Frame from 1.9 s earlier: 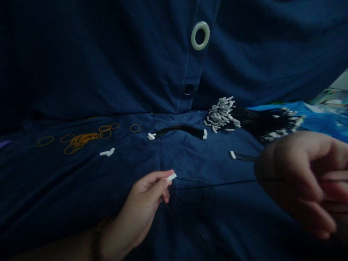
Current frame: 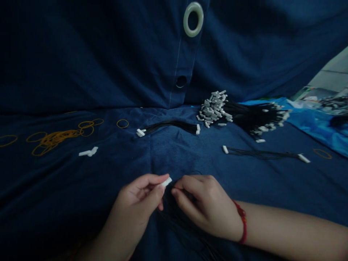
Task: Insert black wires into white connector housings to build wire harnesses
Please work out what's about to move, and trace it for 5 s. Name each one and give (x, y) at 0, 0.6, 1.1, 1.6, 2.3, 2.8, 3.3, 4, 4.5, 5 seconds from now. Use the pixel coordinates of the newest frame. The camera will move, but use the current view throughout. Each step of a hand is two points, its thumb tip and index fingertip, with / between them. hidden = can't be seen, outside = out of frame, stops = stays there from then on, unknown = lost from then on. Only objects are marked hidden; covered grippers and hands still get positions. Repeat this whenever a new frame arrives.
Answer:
left hand: (165, 184)/(168, 178) (165, 179)/(168, 174) (165, 179)/(167, 173) (163, 180)/(168, 174) (164, 181)/(170, 174) (164, 182)/(170, 175) (164, 181)/(169, 175) (165, 183)/(169, 178) (167, 186)/(170, 180) (170, 187)/(174, 183)
right hand: (177, 193)/(179, 200) (186, 189)/(180, 185) (191, 185)/(181, 187) (196, 213)/(179, 220) (174, 201)/(177, 216) (218, 177)/(224, 201) unknown

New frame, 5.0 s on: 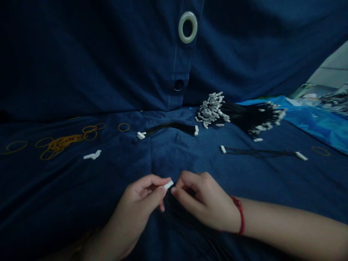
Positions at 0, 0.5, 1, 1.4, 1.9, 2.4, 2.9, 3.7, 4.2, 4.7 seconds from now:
black wire harness with white connector housing: (169, 185) (167, 183) (171, 173) (175, 177) (176, 176) (175, 177) stops
left hand: (169, 186)/(172, 182) (169, 183)/(171, 179) (172, 174)/(174, 169) (174, 178)/(177, 172) (174, 179)/(179, 173) (174, 177)/(178, 174) stops
right hand: (176, 190)/(179, 198) (208, 195)/(196, 200) (212, 203)/(200, 210) (189, 201)/(174, 201) (187, 195)/(185, 202) (274, 155)/(261, 156) (201, 202)/(206, 216) (198, 206)/(204, 216) (191, 199)/(192, 200) (192, 195)/(194, 200)

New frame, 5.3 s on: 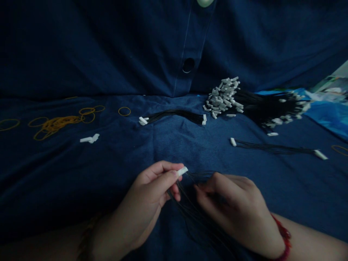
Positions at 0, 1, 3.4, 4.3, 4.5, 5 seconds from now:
left hand: (181, 171)/(185, 168) (186, 177)/(190, 175) (184, 172)/(186, 170) stops
right hand: (201, 190)/(209, 200) (196, 191)/(199, 195) (278, 153)/(253, 166) (200, 195)/(208, 213) (201, 196)/(209, 215) (196, 189)/(198, 198)

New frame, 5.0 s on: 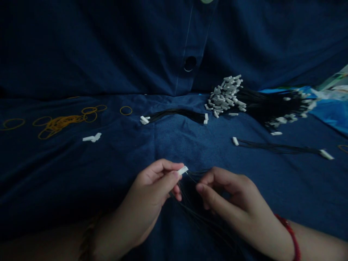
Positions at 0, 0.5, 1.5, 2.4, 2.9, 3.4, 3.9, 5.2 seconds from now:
black wire harness with white connector housing: (183, 170) (184, 173) (220, 156) (200, 185) (199, 186) (194, 176) (193, 177) (187, 173)
left hand: (183, 171)/(186, 168) (184, 174)/(187, 171) (196, 181)/(195, 173) (200, 191)/(201, 189) (201, 189)/(198, 195) (192, 179)/(194, 179) (192, 183)/(195, 180) (189, 173)/(191, 178)
right hand: (197, 188)/(199, 197) (200, 193)/(205, 203) (235, 161)/(236, 177) (210, 189)/(198, 183) (208, 194)/(196, 186) (216, 215)/(206, 217) (201, 207)/(198, 210) unknown

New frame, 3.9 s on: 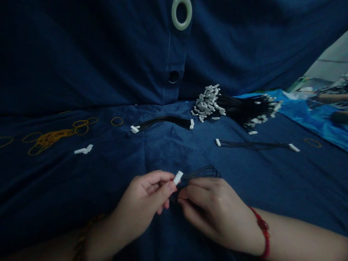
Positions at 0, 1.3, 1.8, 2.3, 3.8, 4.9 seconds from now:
left hand: (177, 183)/(180, 180) (173, 175)/(177, 179) (177, 180)/(181, 186) (174, 180)/(178, 182) (179, 182)/(177, 194) (173, 177)/(177, 180)

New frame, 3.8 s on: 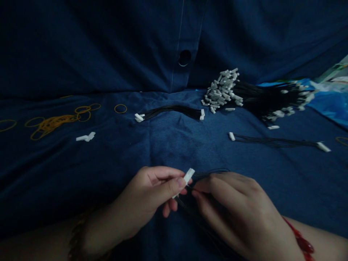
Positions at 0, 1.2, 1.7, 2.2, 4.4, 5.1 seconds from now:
black wire harness with white connector housing: (188, 177) (181, 169) (183, 173) (183, 171) (186, 174) (185, 176)
left hand: (188, 178)/(186, 192) (182, 172)/(186, 175) (185, 175)/(187, 179) (184, 174)/(186, 177) (187, 176)/(190, 183) (186, 177)/(190, 183)

